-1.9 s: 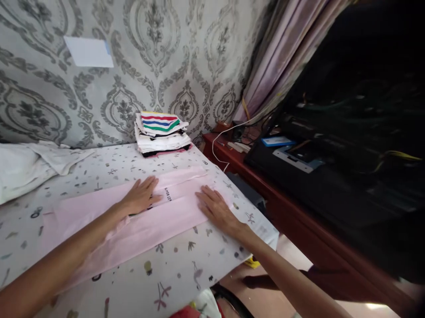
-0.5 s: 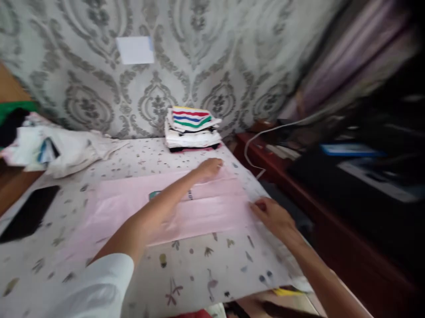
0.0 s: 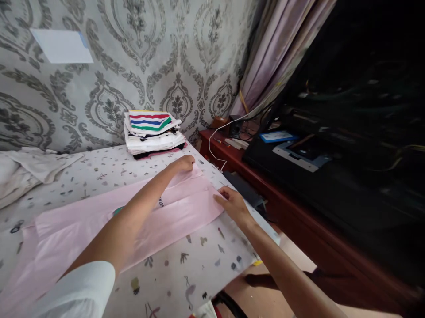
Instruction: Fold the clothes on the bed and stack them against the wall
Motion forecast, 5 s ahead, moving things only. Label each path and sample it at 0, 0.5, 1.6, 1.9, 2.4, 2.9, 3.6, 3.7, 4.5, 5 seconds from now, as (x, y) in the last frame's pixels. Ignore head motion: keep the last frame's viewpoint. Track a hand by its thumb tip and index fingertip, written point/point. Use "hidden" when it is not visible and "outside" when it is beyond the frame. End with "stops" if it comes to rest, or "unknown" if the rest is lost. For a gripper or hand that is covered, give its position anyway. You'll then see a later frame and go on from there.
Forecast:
pink printed T-shirt: (143, 225) (136, 232) (142, 229) (141, 233) (145, 228) (146, 226) (125, 227) (124, 229) (120, 232) (118, 230)
left hand: (189, 168)/(193, 166) (196, 177)/(195, 173) (199, 173)/(201, 174) (205, 178)/(205, 180) (200, 173)/(201, 174) (196, 171)/(198, 171) (135, 182)/(142, 186) (132, 184)/(139, 189) (164, 185)/(168, 173) (154, 179)/(166, 177)
right hand: (214, 195)/(218, 198) (215, 194)/(217, 197) (217, 195)/(218, 199) (216, 194)/(216, 194) (216, 195)/(216, 195) (215, 193)/(216, 197) (157, 224)/(156, 227) (154, 226)/(153, 230) (140, 254)/(134, 234) (175, 228)/(183, 231)

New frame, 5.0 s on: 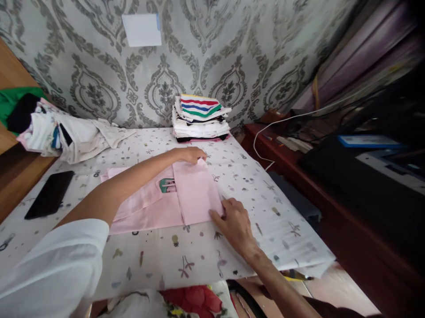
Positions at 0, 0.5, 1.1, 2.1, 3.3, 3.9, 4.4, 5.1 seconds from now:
pink printed T-shirt: (166, 196) (148, 194) (137, 193) (125, 196) (127, 192) (121, 202) (126, 201) (158, 199)
left hand: (195, 162)/(206, 164) (163, 149)/(161, 142) (137, 165)/(137, 160) (107, 166)/(107, 164) (151, 166)/(156, 158) (128, 172)/(129, 169) (139, 170)/(136, 166) (146, 236)/(160, 214)
right hand: (213, 210)/(220, 215) (179, 212)/(178, 212) (146, 219)/(137, 222) (95, 227)/(90, 232) (97, 233)/(93, 215) (133, 212)/(136, 202) (143, 214)/(154, 221) (187, 233)/(172, 213)

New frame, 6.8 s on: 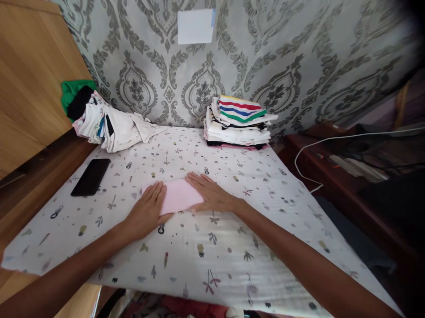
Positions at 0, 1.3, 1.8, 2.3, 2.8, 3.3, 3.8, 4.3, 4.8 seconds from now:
pink printed T-shirt: (176, 194) (251, 83) (237, 103) (242, 103) stops
white tank top with black lettering: (135, 128) (135, 128) (135, 128) (130, 124) (131, 125) (192, 165) (189, 179) (187, 179) (240, 172)
left hand: (172, 213)/(167, 188) (226, 85)/(225, 84) (227, 99)/(229, 105) (143, 125)/(149, 125) (143, 121)/(150, 123) (164, 144)/(168, 138) (167, 183)/(164, 175) (188, 196)/(178, 176) (133, 169)/(133, 157)
right hand: (190, 212)/(184, 179) (279, 85)/(277, 88) (238, 97)/(240, 89) (225, 103)/(227, 99) (195, 146)/(190, 146) (210, 155)/(208, 156) (220, 186)/(230, 166) (195, 180)/(199, 188) outside

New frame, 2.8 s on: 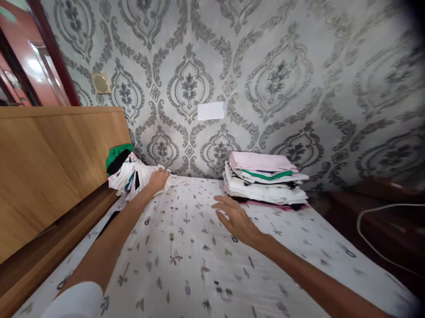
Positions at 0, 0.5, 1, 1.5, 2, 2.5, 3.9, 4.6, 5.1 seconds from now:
white tank top with black lettering: (154, 177) (215, 230) (212, 249) (210, 249) (289, 274) (259, 290) (224, 282) (228, 270) (227, 269)
left hand: (165, 176)/(171, 177) (187, 211)/(191, 203) (187, 256)/(184, 242) (213, 281)/(199, 244) (158, 250)/(158, 230) unknown
right hand: (218, 209)/(212, 206) (237, 224)/(234, 223) (255, 270)/(264, 240) (222, 261)/(228, 274) unknown

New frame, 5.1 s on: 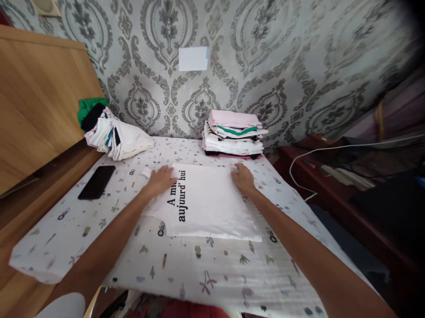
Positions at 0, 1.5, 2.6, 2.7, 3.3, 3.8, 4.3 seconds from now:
white tank top with black lettering: (199, 200) (210, 201) (210, 200) (210, 202) (208, 199) (216, 195) (226, 205)
left hand: (175, 176)/(172, 168) (192, 162)/(192, 163) (205, 184)/(206, 176) (202, 180)/(205, 174) (175, 165)/(173, 166) (187, 154)/(186, 151) (233, 164)/(232, 163)
right hand: (233, 171)/(233, 164) (202, 210)/(200, 202) (176, 235)/(177, 213) (178, 236)/(177, 214) (163, 230)/(163, 218) (193, 219)/(182, 213) (257, 231)/(247, 225)

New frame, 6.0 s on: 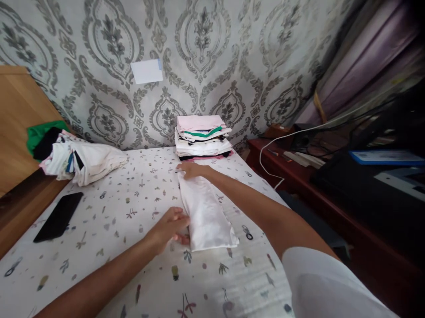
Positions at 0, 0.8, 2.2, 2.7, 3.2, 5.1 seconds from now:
white tank top with black lettering: (205, 210) (189, 194) (192, 196) (202, 121) (205, 121) hidden
plain white garment: (100, 161) (100, 161) (100, 161) (100, 161) (100, 161) (203, 140)
left hand: (191, 217)/(185, 210) (159, 195)/(154, 193) (166, 192)/(161, 193) (176, 111)/(172, 107) (164, 152)/(168, 149) (143, 126)/(144, 126)

